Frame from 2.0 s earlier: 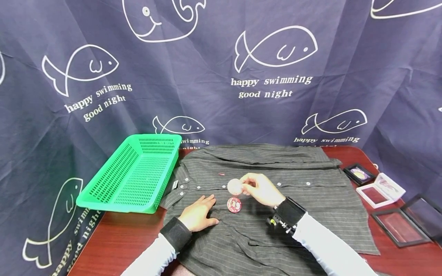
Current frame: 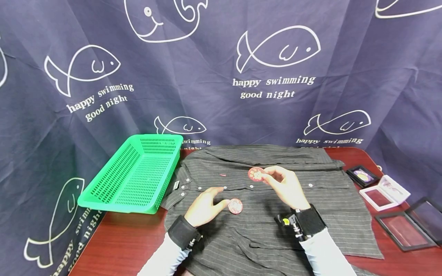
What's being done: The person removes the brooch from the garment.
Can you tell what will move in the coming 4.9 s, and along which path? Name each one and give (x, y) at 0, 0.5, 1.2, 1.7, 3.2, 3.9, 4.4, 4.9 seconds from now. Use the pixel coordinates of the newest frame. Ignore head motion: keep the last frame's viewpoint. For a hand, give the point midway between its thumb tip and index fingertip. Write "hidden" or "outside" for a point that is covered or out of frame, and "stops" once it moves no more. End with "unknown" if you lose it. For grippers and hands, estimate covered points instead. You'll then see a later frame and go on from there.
round red and yellow badge: (256, 174) (254, 174) (247, 179) (245, 182) (241, 181) (243, 181) stops
left hand: (230, 195) (238, 186) (243, 182) (243, 185) (238, 183) (242, 183) stops
right hand: (266, 176) (265, 176) (258, 182) (256, 185) (262, 173) (251, 178) (250, 182) (249, 183)

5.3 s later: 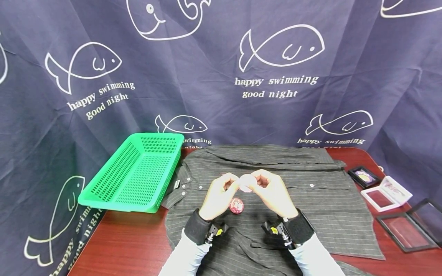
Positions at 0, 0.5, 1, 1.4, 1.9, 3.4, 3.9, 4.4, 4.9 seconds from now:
round red and yellow badge: (248, 182) (248, 183) (248, 183) (248, 183) (248, 183) (235, 178) (237, 179) stops
left hand: (245, 185) (246, 185) (246, 185) (245, 185) (245, 185) (232, 180) (234, 181) stops

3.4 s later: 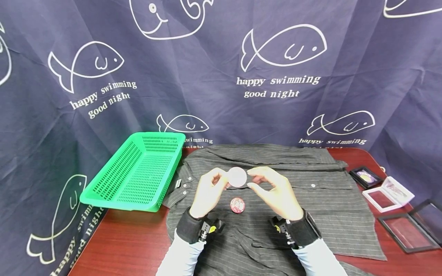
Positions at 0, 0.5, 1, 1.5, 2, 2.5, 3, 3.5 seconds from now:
round red and yellow badge: (237, 177) (239, 179) (240, 179) (241, 179) (249, 174) (273, 170) (305, 171) (336, 178)
left hand: (234, 179) (235, 181) (237, 181) (238, 181) (234, 179) (235, 184) (232, 196) (233, 211)
right hand: (253, 181) (251, 181) (251, 182) (253, 182) (262, 178) (285, 176) (316, 178) (344, 186)

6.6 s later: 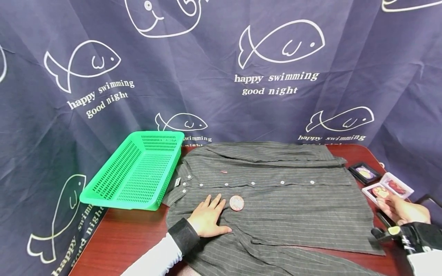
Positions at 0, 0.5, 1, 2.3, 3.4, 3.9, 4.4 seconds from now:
white hinged display case: (381, 195) (381, 195) (381, 195) hidden hidden (372, 194) (369, 192)

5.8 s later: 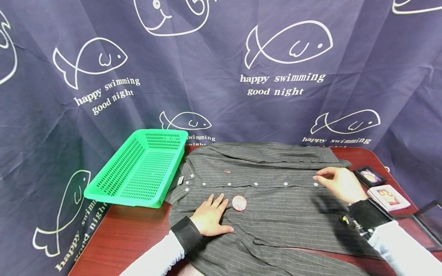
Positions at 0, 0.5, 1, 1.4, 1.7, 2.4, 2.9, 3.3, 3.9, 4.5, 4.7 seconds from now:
right hand: (321, 177) (286, 181) (264, 191) (252, 198) (249, 200) (247, 202) (249, 201) (250, 201) (249, 203) stops

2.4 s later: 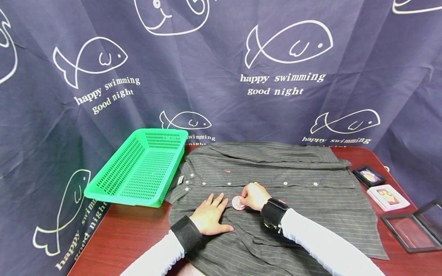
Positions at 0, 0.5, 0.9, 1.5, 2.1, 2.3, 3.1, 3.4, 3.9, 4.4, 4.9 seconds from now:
left hand: (234, 214) (234, 214) (236, 210) (239, 205) (238, 207) (238, 207) (241, 205) (244, 206) stops
right hand: (247, 202) (249, 200) (250, 200) (249, 202) (248, 204) (248, 204) (247, 208) (247, 210) stops

